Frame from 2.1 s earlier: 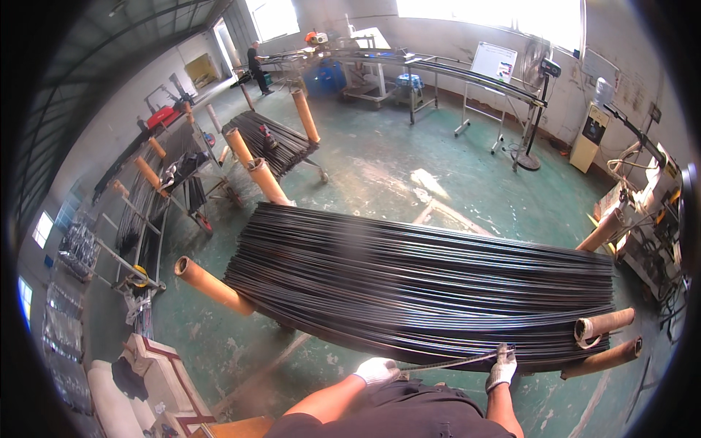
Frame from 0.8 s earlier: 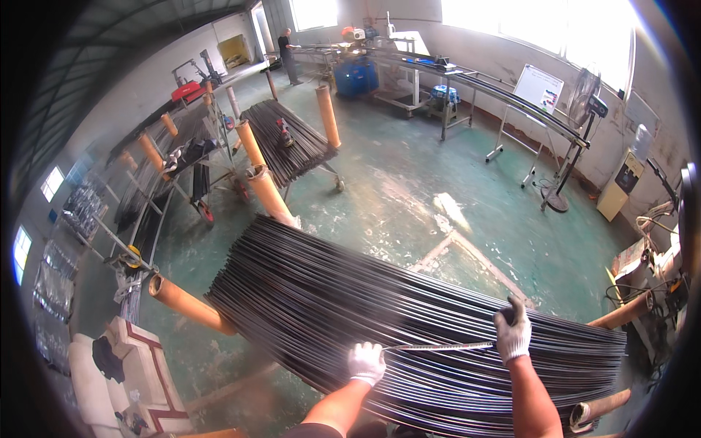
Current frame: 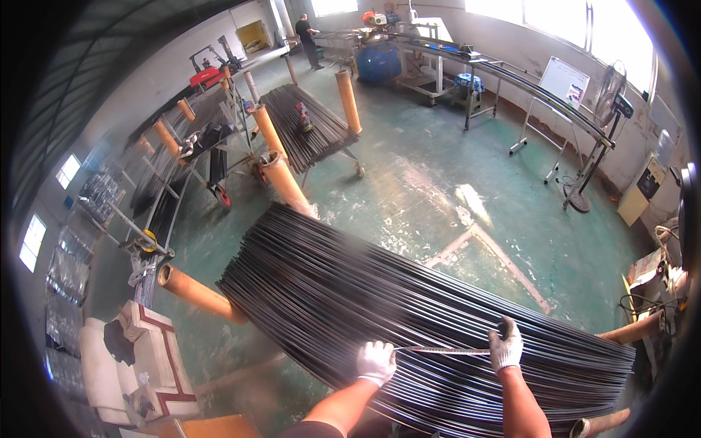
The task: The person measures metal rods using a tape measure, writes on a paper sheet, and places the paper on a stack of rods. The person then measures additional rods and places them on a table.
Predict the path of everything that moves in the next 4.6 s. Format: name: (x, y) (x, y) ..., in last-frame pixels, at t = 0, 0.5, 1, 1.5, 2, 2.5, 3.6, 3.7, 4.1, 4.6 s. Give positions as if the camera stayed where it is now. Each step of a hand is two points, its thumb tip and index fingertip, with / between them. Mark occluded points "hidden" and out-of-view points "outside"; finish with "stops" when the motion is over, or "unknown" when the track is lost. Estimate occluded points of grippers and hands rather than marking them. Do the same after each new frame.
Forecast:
green tape measure: (389, 350) (387, 351) (378, 356) (380, 353) (390, 350) (383, 342) (331, 405) (333, 411) (350, 407) (397, 433)
left hand: (394, 351)/(388, 350) (392, 351)/(385, 352) (382, 354)/(378, 353) (383, 353)/(380, 351) (394, 351)/(388, 351) (386, 342)/(384, 342) (338, 395)/(341, 393) (340, 407)/(342, 405) (363, 399)/(363, 402) (411, 433)/(406, 437)
right hand: (493, 333)/(505, 318) (517, 356)/(529, 342) (533, 232)/(548, 204) (577, 142)/(579, 133) (514, 340)/(529, 318) outside/(489, 427) (638, 196)/(644, 162) (631, 246)/(648, 215) unknown

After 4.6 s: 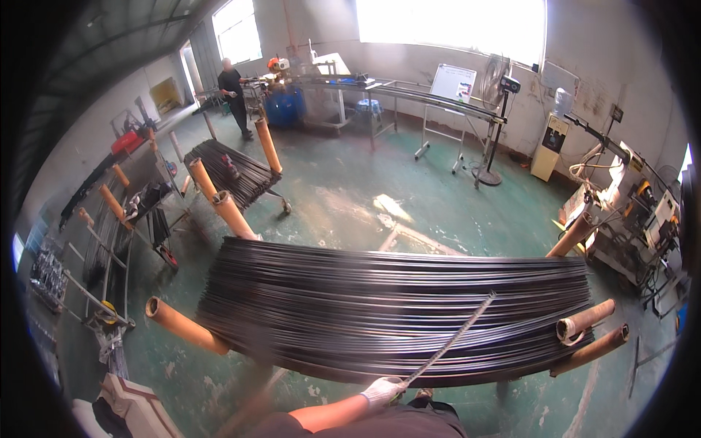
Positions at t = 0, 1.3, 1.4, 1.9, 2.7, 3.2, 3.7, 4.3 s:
green tape measure: (399, 389) (433, 403) (426, 405) (414, 406) (424, 406) (509, 426) (573, 423) hidden
left hand: (410, 382)/(408, 391) (444, 403)/(435, 407) (436, 405)/(429, 407) (425, 407)/(417, 406) (429, 406)/(421, 406) (502, 422)/(491, 421) (579, 424)/(572, 427) unknown
right hand: (491, 416)/(492, 417) (467, 388)/(463, 399) (476, 385)/(473, 397) (481, 381)/(475, 397) (487, 406)/(474, 415) outside unknown

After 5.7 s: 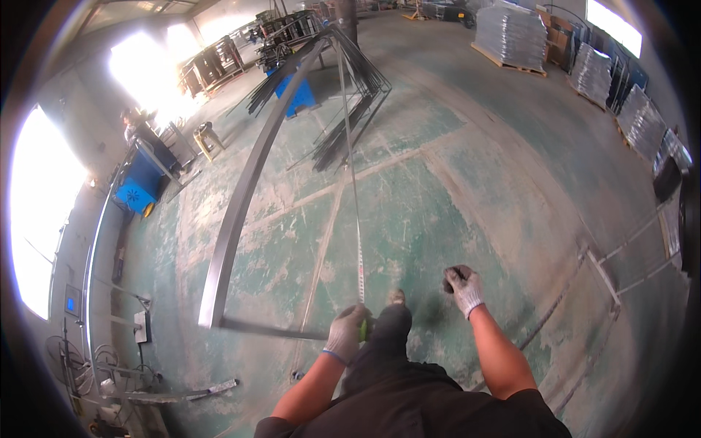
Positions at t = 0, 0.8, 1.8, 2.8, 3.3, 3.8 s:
green tape measure: (363, 326) (363, 144) (357, 103) (410, 111) (451, 90) (463, 100)
U-shaped black metal rod: hidden hidden (330, 58) outside hidden hidden
left hand: (360, 305)/(367, 314) (351, 134)/(358, 139) (343, 103)/(349, 105) (397, 110)/(400, 113) (448, 86)/(445, 92) (459, 98)/(454, 103)
right hand: (449, 272)/(448, 275) (417, 105)/(418, 110) (333, 62)/(333, 61) outside unknown

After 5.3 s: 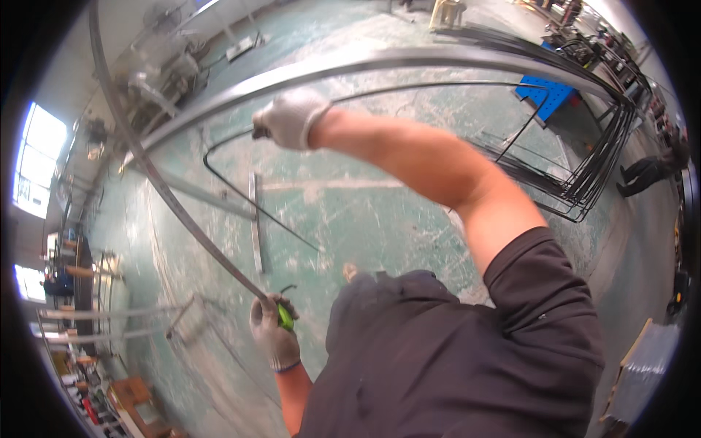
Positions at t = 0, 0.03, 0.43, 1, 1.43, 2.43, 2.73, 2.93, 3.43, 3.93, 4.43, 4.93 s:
green tape measure: (284, 315) (280, 308) (258, 266) (260, 244) (240, 288) (191, 329) (158, 263) (154, 222) (164, 143) (190, 117) (197, 111) (202, 114)
U-shaped black metal rod: (383, 89) (388, 88) (378, 96) (336, 83) (336, 83) (336, 83) (336, 83) (336, 83) (336, 83) (336, 83) (336, 83) (328, 80)
left hand: (266, 297)/(280, 298) (261, 289)/(275, 291) (240, 245)/(254, 252) (253, 227)/(262, 234) (221, 276)/(235, 280) (191, 319)/(195, 321) (159, 255)/(162, 258) (155, 216)/(157, 221) (170, 135)/(168, 140) (198, 113)/(197, 116) (202, 110)/(201, 112) (206, 114)/(206, 117)
right hand: (276, 127)/(272, 128) (271, 126)/(269, 126) (265, 125)/(265, 124) (391, 89)/(389, 93) (308, 176)/(309, 181) (193, 224)/(198, 222) (165, 180)/(170, 178) (188, 149)/(194, 149) (251, 166)/(254, 168) (269, 117)/(273, 119) (291, 104)/(300, 107) (303, 89)/(306, 93)

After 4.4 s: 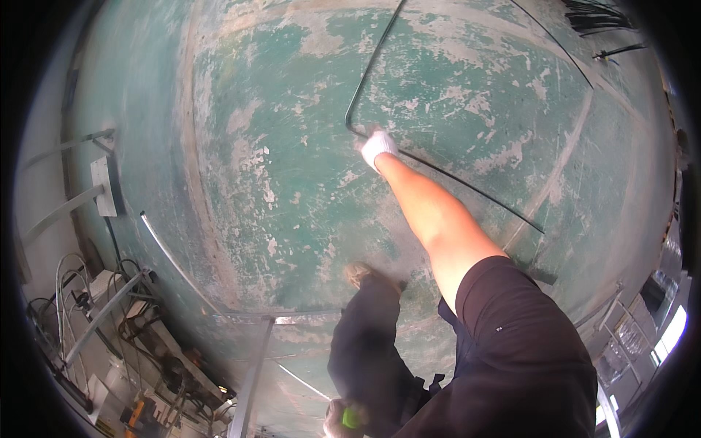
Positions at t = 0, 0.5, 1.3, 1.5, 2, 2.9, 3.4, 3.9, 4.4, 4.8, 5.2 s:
green tape measure: (352, 417) (350, 399) (333, 428) outside (605, 368) hidden hidden hidden hidden hidden hidden
U-shaped black metal rod: (375, 53) (362, 28) hidden hidden hidden hidden hidden hidden hidden hidden hidden
left hand: (335, 402)/(346, 403) (344, 388)/(354, 388) (319, 411)/(340, 414) outside/(356, 431) (661, 262)/(645, 316) unknown
right hand: (356, 145)/(371, 129) (323, 98)/(332, 96) unknown

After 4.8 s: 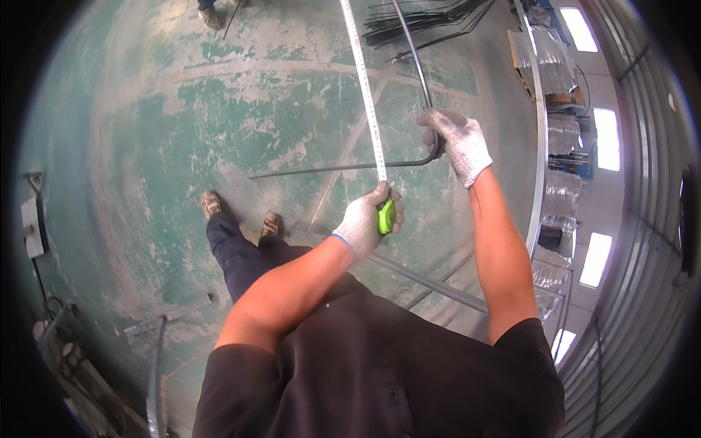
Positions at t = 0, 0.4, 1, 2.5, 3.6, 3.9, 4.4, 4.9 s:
green tape measure: (386, 216) (391, 213) (396, 215) (399, 223) (306, 161) (266, 113) (248, 86) (213, 70)
U-shaped black metal rod: (407, 33) (409, 36) (409, 32) (414, 36) outside outside outside (523, 95)
left hand: (383, 183)/(395, 196) (388, 181)/(399, 195) (391, 182)/(403, 196) (397, 189)/(408, 204) (303, 129)/(314, 144) (267, 84)/(276, 96) (258, 76)/(262, 78) (240, 53)/(238, 68)
right hand: (432, 117)/(422, 124) (435, 114)/(425, 121) (437, 115)/(428, 121) (441, 117)/(431, 124) (417, 119)/(408, 125) (399, 106)/(394, 111) (415, 111)/(408, 120) (465, 297)/(456, 294)

